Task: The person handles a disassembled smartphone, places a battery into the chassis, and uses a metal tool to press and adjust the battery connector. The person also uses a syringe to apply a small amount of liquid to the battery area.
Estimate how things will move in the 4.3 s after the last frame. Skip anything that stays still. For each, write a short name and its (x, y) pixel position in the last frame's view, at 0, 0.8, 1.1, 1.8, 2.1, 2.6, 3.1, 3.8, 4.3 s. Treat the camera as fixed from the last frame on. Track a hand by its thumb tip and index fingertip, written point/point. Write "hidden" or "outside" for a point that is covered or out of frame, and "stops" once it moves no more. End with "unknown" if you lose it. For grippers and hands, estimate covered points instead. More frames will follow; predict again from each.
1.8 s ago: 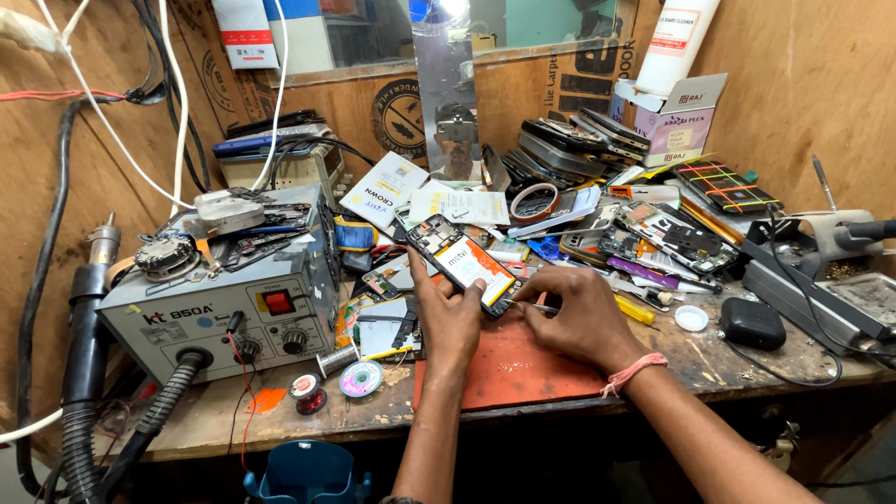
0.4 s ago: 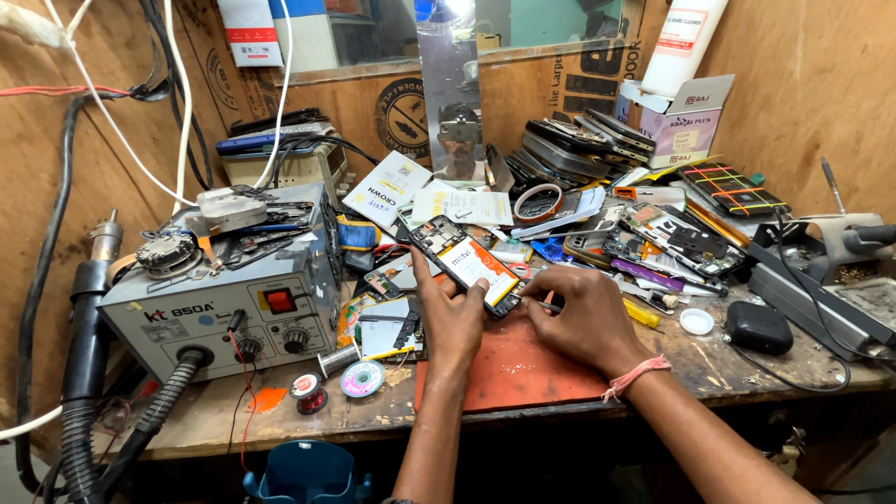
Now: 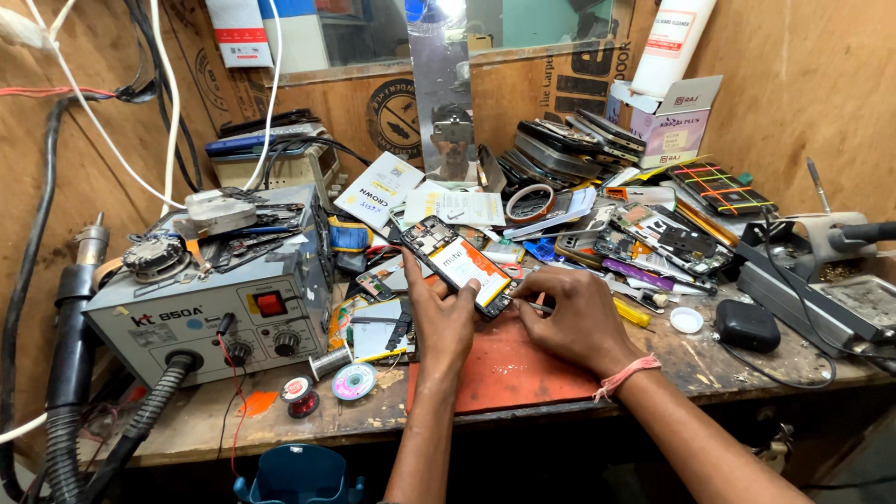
thin metal tool: (532, 304) (532, 310) (536, 306) (533, 310) (538, 313) stops
left hand: (472, 286)/(400, 252) (471, 285)/(412, 253) (476, 285)/(431, 257) (484, 289)/(439, 253) stops
right hand: (520, 305)/(520, 296) (517, 310)/(519, 302) (520, 306)/(522, 298) (519, 310)/(516, 302) (528, 316)/(527, 306) stops

